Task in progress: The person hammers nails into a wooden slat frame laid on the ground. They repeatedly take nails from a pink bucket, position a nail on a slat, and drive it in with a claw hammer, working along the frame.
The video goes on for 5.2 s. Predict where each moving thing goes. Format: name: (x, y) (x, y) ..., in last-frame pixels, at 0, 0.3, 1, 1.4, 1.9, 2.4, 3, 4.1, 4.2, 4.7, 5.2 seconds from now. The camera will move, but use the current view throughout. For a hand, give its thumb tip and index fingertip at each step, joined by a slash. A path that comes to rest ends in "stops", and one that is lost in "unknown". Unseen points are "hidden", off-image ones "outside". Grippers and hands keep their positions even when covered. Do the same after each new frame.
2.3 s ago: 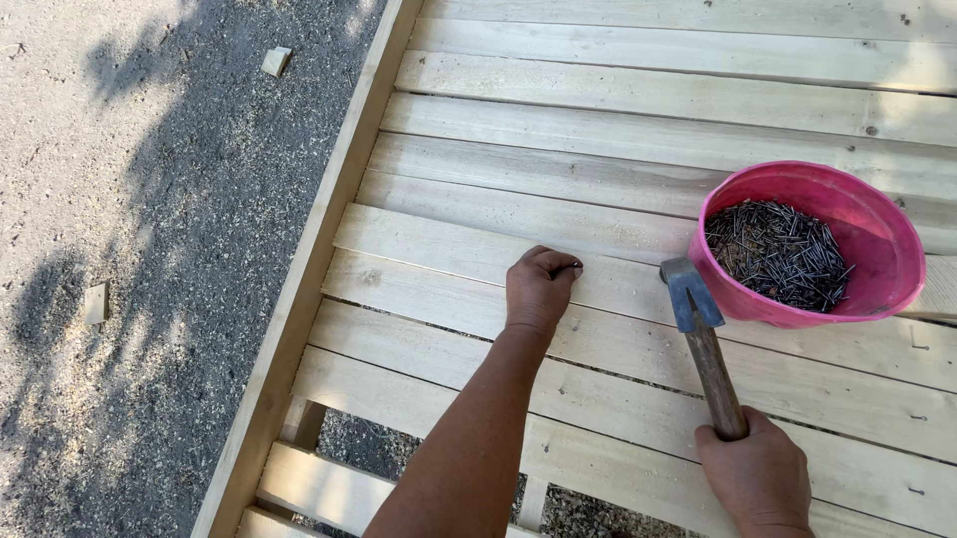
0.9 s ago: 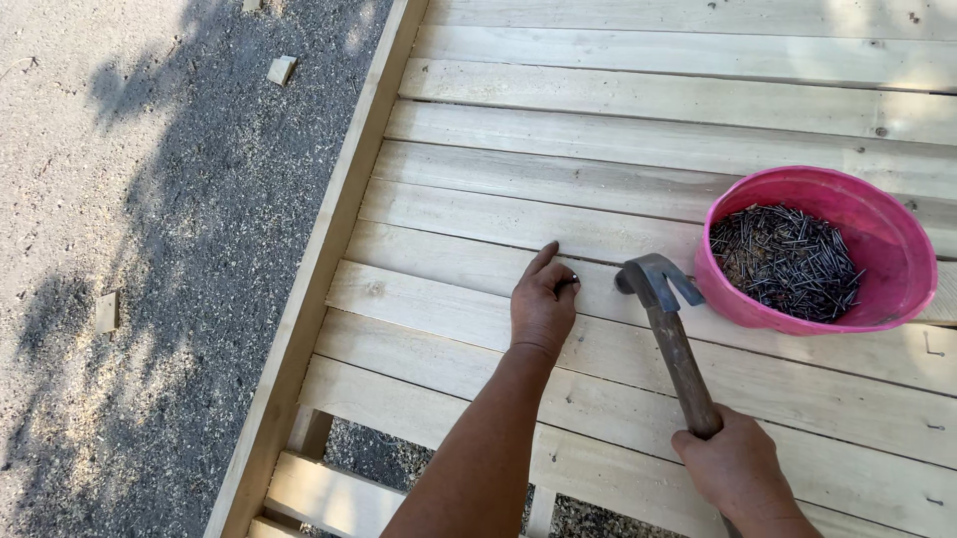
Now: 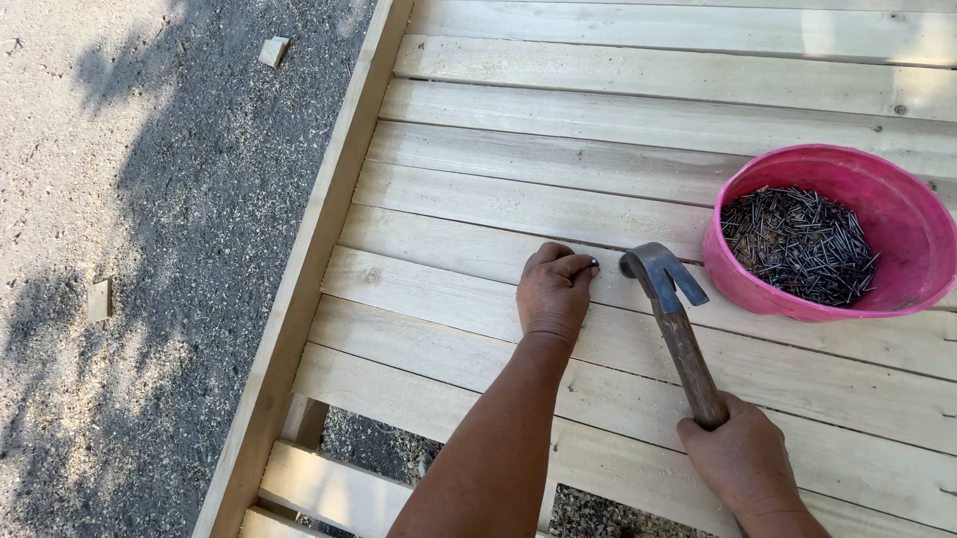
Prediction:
claw hammer with wooden handle: (683, 344) (685, 342) (685, 333) (658, 337) (657, 325) (670, 333) (660, 332) (660, 344) (651, 330) (639, 330) (642, 330)
left hand: (594, 270)/(593, 265) (596, 269)/(595, 266) (582, 282)/(583, 274) (575, 294)/(578, 277) (576, 290)/(578, 272) (572, 291)/(577, 273) (568, 288)/(572, 270) (801, 321)/(783, 318) (766, 301)/(757, 283) (728, 304)/(719, 293) (751, 275)/(766, 261)
right hand: (684, 424)/(697, 421) (684, 427)/(696, 417) (671, 422)/(691, 416) (657, 422)/(672, 411) (654, 411)/(667, 413) (656, 418)/(666, 422) (653, 413)/(663, 421) (658, 416)/(678, 427) (653, 415)/(672, 419) (657, 410)/(663, 419) (670, 427)/(673, 422)

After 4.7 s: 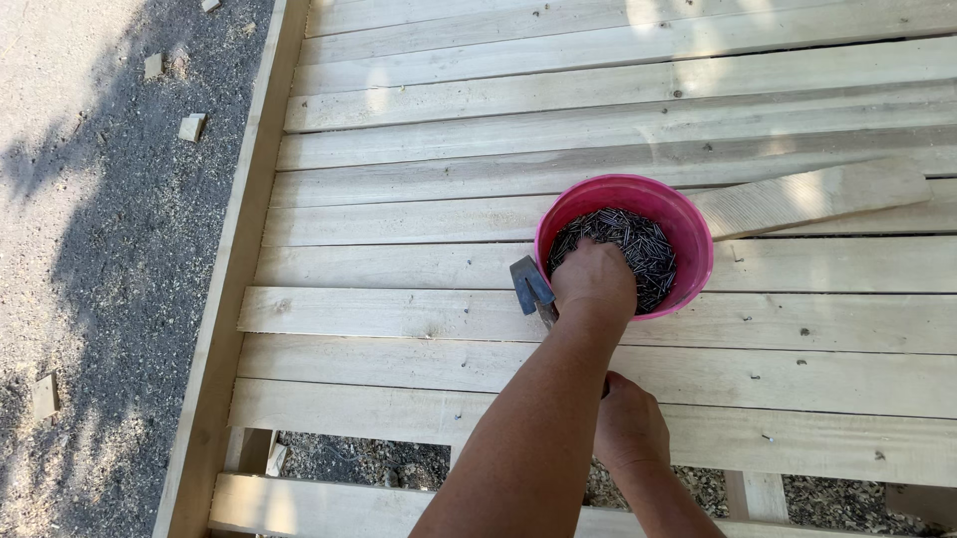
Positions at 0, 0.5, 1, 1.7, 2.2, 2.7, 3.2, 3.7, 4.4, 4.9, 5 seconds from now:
claw hammer with wooden handle: (549, 315) (553, 315) (550, 314) (586, 323) (653, 284) (594, 298) (596, 302) (603, 307) (592, 312) (583, 293) (579, 289)
small steel nail: hidden hidden hidden (668, 221) (431, 225) (467, 216) stops
left hand: (613, 278)/(608, 270) (623, 249)/(633, 235) (611, 276)/(627, 231) (684, 227)/(685, 221) (456, 230)/(458, 229) (491, 228)/(490, 229) (502, 227)/(500, 227) (508, 234)/(506, 234) (505, 241)/(502, 241) stops
right hand: (573, 381)/(586, 390) (590, 395)/(596, 391) (573, 386)/(597, 399) (605, 396)/(625, 396) (668, 354)/(684, 336) (603, 366)/(618, 356) (605, 371)/(620, 362) (612, 376)/(630, 361) (600, 383)/(616, 365) (589, 367)/(607, 344) (583, 363)/(600, 343)

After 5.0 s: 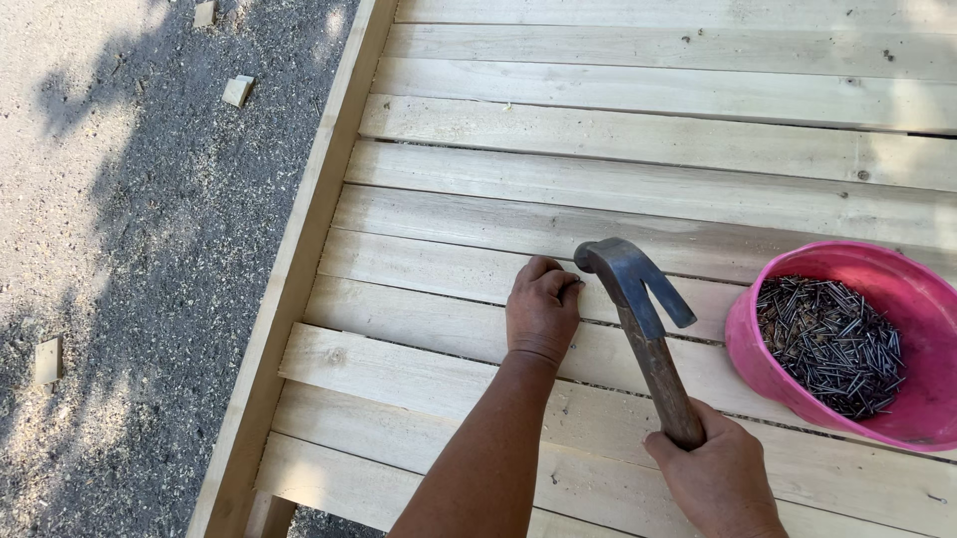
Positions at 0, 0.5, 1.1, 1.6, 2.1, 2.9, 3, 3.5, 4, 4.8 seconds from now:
claw hammer with wooden handle: (653, 353) (679, 334) (639, 338) (696, 364) (660, 361) (613, 353) (612, 351) (618, 345) (722, 410) (920, 388)
pink bucket of nails: (849, 344) (849, 344) (849, 344) (849, 344) (835, 323) (774, 301) (768, 296) (735, 262) (677, 241) (688, 248)
left hand: (579, 283)/(573, 285) (561, 292)/(561, 283) (551, 304)/(558, 283) (593, 273)/(589, 252) (798, 415)/(777, 401) (747, 349)/(731, 330) (742, 344)/(729, 327) (721, 292)/(711, 272) (679, 270)/(659, 261) (627, 264)/(612, 252)
right hand: (650, 442)/(668, 418) (659, 424)/(678, 420) (637, 421)/(651, 416) (693, 432)/(713, 428) (666, 438)/(687, 441) (627, 429)/(640, 424) (626, 428)/(639, 422) (669, 440)/(678, 446) (722, 492)/(740, 493) (858, 443)/(872, 465)

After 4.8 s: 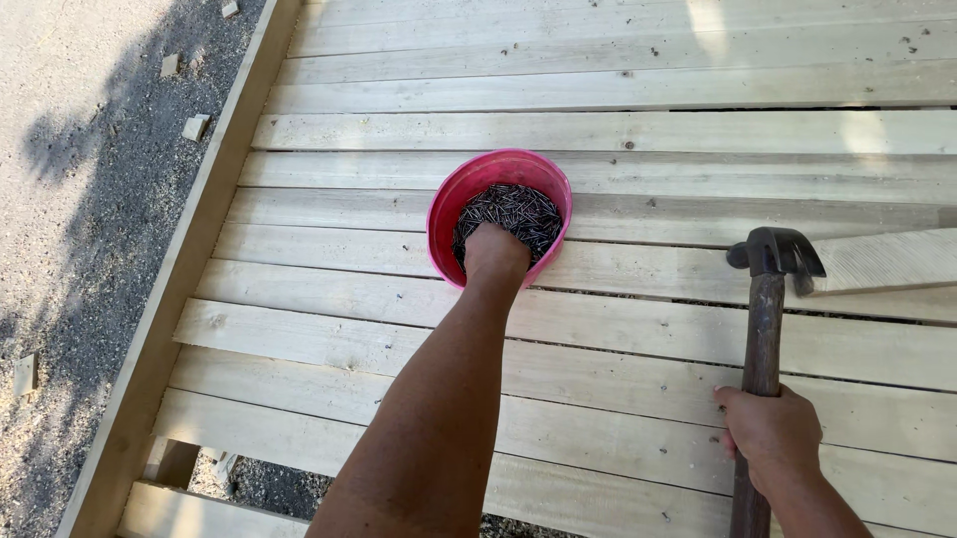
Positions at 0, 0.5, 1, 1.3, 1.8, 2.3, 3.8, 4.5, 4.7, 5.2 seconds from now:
claw hammer with wooden handle: (763, 338) (757, 335) (753, 333) (740, 302) (759, 301) (753, 316) (742, 334) (716, 339) (718, 343) (699, 332)
small steel nail: hidden hidden hidden hidden (519, 212) (530, 189) (650, 270) (638, 273) (634, 282) hidden
left hand: (515, 250)/(506, 242) (516, 227)/(516, 221) (515, 229)/(514, 212) (519, 225)/(526, 219) (513, 223)/(517, 208) (537, 192)/(537, 191) (649, 274)/(649, 270) (642, 274)/(644, 268) (630, 284)/(632, 274) (618, 321)/(617, 282)
right hand: (718, 393)/(730, 411) (719, 390)/(728, 411) (718, 391)/(725, 415) (716, 365)/(725, 381) (740, 370)/(756, 387) (737, 375)/(751, 388) (718, 407)/(743, 420) (707, 422)/(734, 428) (708, 421)/(735, 430) (698, 412)/(720, 413)

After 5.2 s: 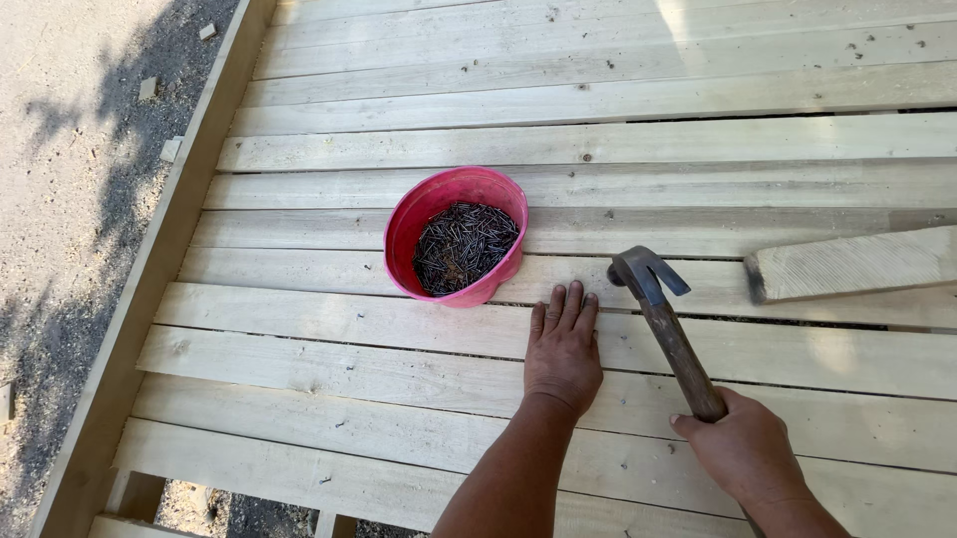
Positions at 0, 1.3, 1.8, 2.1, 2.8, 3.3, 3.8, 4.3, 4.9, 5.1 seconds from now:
claw hammer with wooden handle: (673, 341) (719, 342) stops
left hand: (592, 333)/(591, 293) (601, 289)/(605, 283) (492, 263)/(471, 243) (491, 271)/(475, 248) (483, 260)/(478, 243) (493, 262)/(494, 254) stops
right hand: (674, 422)/(696, 421) (714, 420)/(730, 423) (712, 419)/(726, 424) (713, 420)/(724, 430) (711, 419)/(725, 423) (711, 417)/(726, 424) (714, 418)/(732, 420) (714, 419)/(728, 427) stops

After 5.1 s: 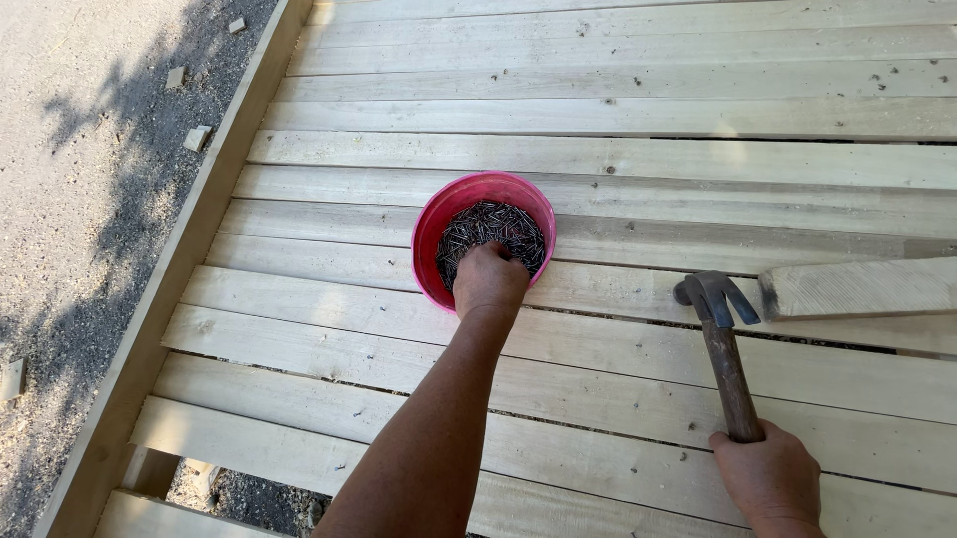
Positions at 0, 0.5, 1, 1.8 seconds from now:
left hand: (510, 265)/(510, 259) (510, 267)/(513, 259) (511, 269)/(513, 262) (505, 254)/(497, 244)

